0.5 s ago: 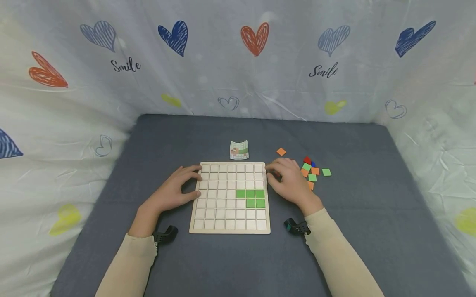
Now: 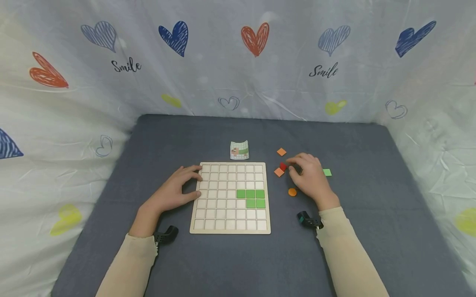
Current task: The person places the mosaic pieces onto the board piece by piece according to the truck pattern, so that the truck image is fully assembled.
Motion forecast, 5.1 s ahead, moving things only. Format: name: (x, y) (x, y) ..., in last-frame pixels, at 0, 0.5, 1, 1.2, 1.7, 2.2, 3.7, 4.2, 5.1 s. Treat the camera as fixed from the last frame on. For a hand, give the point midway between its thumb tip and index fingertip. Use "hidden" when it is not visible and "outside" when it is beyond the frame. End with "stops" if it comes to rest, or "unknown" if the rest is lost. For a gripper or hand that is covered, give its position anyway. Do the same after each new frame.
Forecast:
light green square tile: (307, 167) (307, 167) (306, 167) (305, 167) (306, 166) (303, 167) (296, 162) (278, 164) (243, 189)
right hand: (286, 165) (303, 165) (305, 166) (304, 166) (306, 166) (302, 167) (293, 162) (275, 166) (240, 189)

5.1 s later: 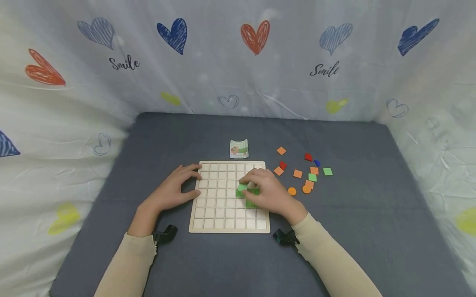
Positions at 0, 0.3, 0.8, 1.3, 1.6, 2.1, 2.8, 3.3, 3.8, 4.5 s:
light green square tile: (242, 188) (235, 191) (231, 192) stops
right hand: (239, 189) (232, 193) (228, 194) (226, 194) (228, 195) (231, 191) (258, 177) (289, 171) (309, 175) (309, 178)

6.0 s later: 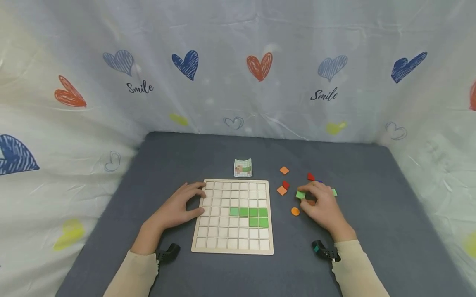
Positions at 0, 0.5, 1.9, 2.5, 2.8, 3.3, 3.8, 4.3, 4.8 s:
light green square tile: (300, 195) (282, 198) (244, 223) (245, 226) (245, 227) (246, 227) (246, 227) (246, 228) (242, 219)
right hand: (300, 196) (280, 199) (242, 221) (242, 223) (242, 223) (242, 223) (241, 224) (242, 222) (255, 212)

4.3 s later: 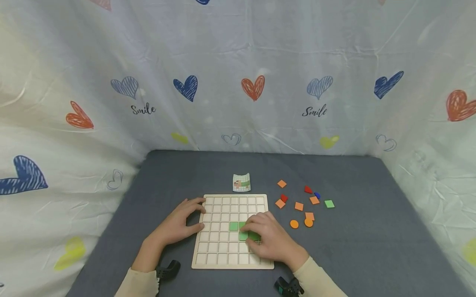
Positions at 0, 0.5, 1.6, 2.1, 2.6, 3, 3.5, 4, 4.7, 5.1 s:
light green square tile: (243, 236) (239, 226) stops
light green square tile: (329, 204) (329, 204) (329, 204) (329, 204) (328, 203) (329, 204) (329, 203) (323, 201) (295, 199) (270, 203)
wooden grid board: (234, 229) (234, 229) (234, 229) (234, 226) (232, 220) stops
left hand: (204, 220) (204, 220) (206, 218) (206, 214) (205, 209) stops
right hand: (242, 236) (255, 225) (312, 199) (326, 199) (328, 203) (328, 204) (329, 204) (322, 202) (294, 201) (269, 205)

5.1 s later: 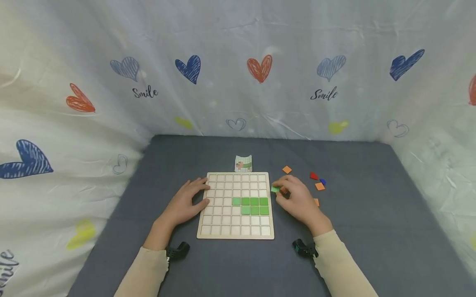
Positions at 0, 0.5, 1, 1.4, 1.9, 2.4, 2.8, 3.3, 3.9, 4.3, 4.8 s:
light green square tile: (275, 189) (247, 202) (240, 210) (236, 212) stops
right hand: (273, 191) (247, 203) (239, 212) (234, 214) (233, 213) (232, 213) (233, 212) (233, 212) (235, 211) (240, 206) (260, 194)

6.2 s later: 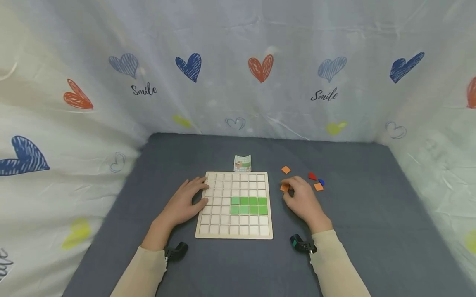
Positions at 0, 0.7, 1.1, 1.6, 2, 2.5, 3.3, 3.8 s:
orange square tile: (284, 188) (285, 187) (285, 187) (284, 188) (273, 189) (245, 198) (225, 209) (225, 209)
right hand: (281, 189) (284, 189) (284, 189) (282, 189) (270, 190) (243, 200) (222, 210) (222, 210)

